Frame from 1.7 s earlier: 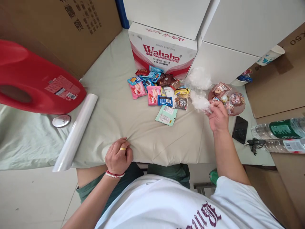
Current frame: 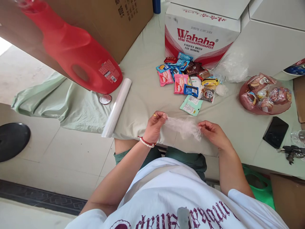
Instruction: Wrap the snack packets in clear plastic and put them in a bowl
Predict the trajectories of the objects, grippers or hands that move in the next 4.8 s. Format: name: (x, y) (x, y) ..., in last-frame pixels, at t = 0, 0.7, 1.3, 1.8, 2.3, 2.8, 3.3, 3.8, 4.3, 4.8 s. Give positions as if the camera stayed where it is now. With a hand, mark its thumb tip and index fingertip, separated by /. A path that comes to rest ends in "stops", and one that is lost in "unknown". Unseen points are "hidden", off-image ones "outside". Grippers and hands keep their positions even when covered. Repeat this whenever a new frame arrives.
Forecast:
clear plastic wrap sheet: (183, 127) (182, 132) (180, 126) (171, 125) (174, 124) (180, 129) (183, 137) (183, 139) (181, 133) (171, 125)
mint green snack packet: (191, 106) (191, 106) (191, 106) (191, 106) (191, 106) (191, 106) (191, 105) (278, 145) (189, 119) (188, 135)
left hand: (168, 115)/(165, 117) (163, 121)/(163, 115) (171, 118)/(167, 124) (163, 112)/(158, 118) (162, 116)/(161, 113) (164, 123)/(163, 111) (166, 131)/(162, 112) (166, 131)/(162, 112) (166, 131)/(160, 111) (160, 111)/(154, 110)
right hand: (198, 127)/(197, 128) (200, 120)/(199, 121) (194, 127)/(194, 121) (180, 130)/(177, 122) (186, 138)/(178, 133) (184, 163)/(177, 160) (198, 104)/(202, 102) (272, 121)/(258, 124) (184, 110)/(180, 111) (185, 124)/(183, 127)

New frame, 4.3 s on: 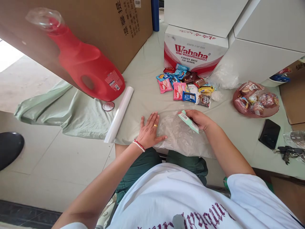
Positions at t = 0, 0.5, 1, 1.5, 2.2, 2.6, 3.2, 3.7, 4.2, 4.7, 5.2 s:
clear plastic wrap sheet: (181, 137) (172, 129) (174, 127) (178, 131) (167, 128) (180, 134) (177, 133) (176, 134) (176, 131) (176, 119) (174, 120)
mint green snack packet: (189, 122) (189, 138) (187, 141) (201, 132) (181, 119) (177, 120) stops
small red snack packet: (169, 71) (169, 71) (169, 71) (169, 71) (169, 71) (169, 71) (172, 95) (174, 117) (180, 118) (180, 118) (177, 118)
left hand: (166, 135)/(161, 116) (161, 116)/(155, 115) (163, 126)/(169, 123) (165, 132)/(164, 116) (158, 107)/(153, 103) (164, 124)/(166, 115) (165, 126)/(164, 113) (163, 127)/(164, 114) (158, 134)/(160, 135) (162, 112)/(161, 112) (164, 113)/(160, 111)
right hand: (183, 114)/(180, 115) (185, 127)/(184, 130) (188, 130)/(188, 134) (201, 121)/(194, 121) (180, 133)/(176, 124) (183, 115)/(180, 117) unknown

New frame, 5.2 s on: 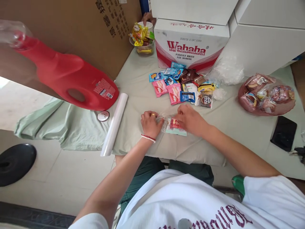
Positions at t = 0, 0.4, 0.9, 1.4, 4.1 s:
clear plastic wrap sheet: (173, 126) (171, 128) (173, 131) (184, 128) (257, 98)
mint green snack packet: (175, 130) (173, 133) (173, 134) (178, 127) (257, 98)
left hand: (162, 119)/(158, 117) (160, 126)/(163, 109) (159, 128)/(154, 124) (176, 130)/(179, 130) (153, 135)/(157, 133)
right hand: (179, 119)/(175, 119) (177, 133)/(171, 130) (178, 139)/(172, 132) (181, 140)/(173, 134) (270, 83)/(273, 82)

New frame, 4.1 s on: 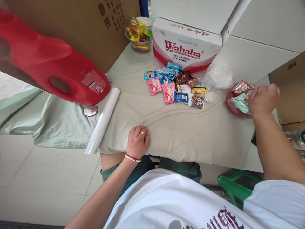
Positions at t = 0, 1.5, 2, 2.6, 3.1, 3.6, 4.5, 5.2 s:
clear plastic wrap sheet: (211, 97) (171, 135) (173, 131) (168, 121) (175, 111) (176, 107) (174, 113) (173, 124)
clear bowl of yellow snacks: (140, 35) (140, 35) (140, 35) (140, 35) (143, 31) (142, 42) (133, 68) (133, 68)
left hand: (144, 134)/(149, 132) (165, 131)/(164, 132) (154, 131)/(152, 129) (150, 118)/(148, 118) (145, 57)/(145, 49) (148, 59)/(143, 52) (178, 116)/(173, 117) (151, 120)/(147, 116)
right hand: (253, 91)/(255, 90) (180, 132)/(181, 129) (191, 124)/(192, 127) (179, 115)/(175, 114) (181, 113)/(180, 115) (181, 113)/(180, 116) (176, 123)/(175, 125) (195, 125)/(193, 126)

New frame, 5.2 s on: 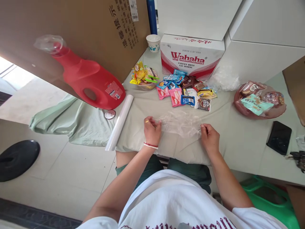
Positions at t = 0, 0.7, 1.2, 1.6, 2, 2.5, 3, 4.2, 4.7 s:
clear plastic wrap sheet: (180, 125) (187, 131) (190, 129) (186, 128) (185, 132) (177, 130) (183, 133) (182, 139) (179, 140)
pink snack packets: (170, 95) (170, 95) (170, 95) (170, 95) (170, 95) (170, 95) (170, 95) (182, 123) (171, 130)
left hand: (160, 121)/(156, 118) (159, 143)/(166, 145) (164, 130)/(165, 128) (163, 128)/(164, 127) (162, 124)/(164, 122) (164, 133)/(165, 124) (167, 137)/(165, 123) stops
right hand: (202, 126)/(200, 127) (207, 134)/(206, 133) (218, 132)/(219, 130) (181, 147)/(172, 144) (175, 155)/(166, 146) (186, 147)/(183, 137) (176, 100)/(183, 92) (186, 130)/(178, 115) (174, 136)/(172, 121)

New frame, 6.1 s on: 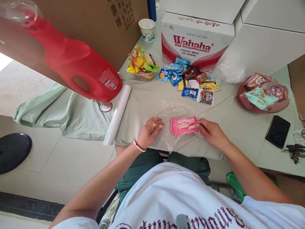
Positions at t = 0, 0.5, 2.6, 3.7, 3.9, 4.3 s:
clear plastic wrap sheet: (180, 126) (180, 121) (175, 122) (190, 132) (178, 123) (190, 129)
pink snack packets: (183, 126) (184, 125) (175, 122) (183, 126) (177, 122) (182, 126)
left hand: (160, 127)/(165, 128) (162, 121)/(160, 126) (161, 112)/(157, 112) (181, 140)/(188, 128) (181, 140)/(187, 129) (182, 140)/(191, 131)
right hand: (196, 125)/(196, 129) (197, 123)/(196, 127) (182, 133)/(171, 127) (199, 127)/(201, 129) (181, 121)/(181, 121) (214, 111)/(214, 119)

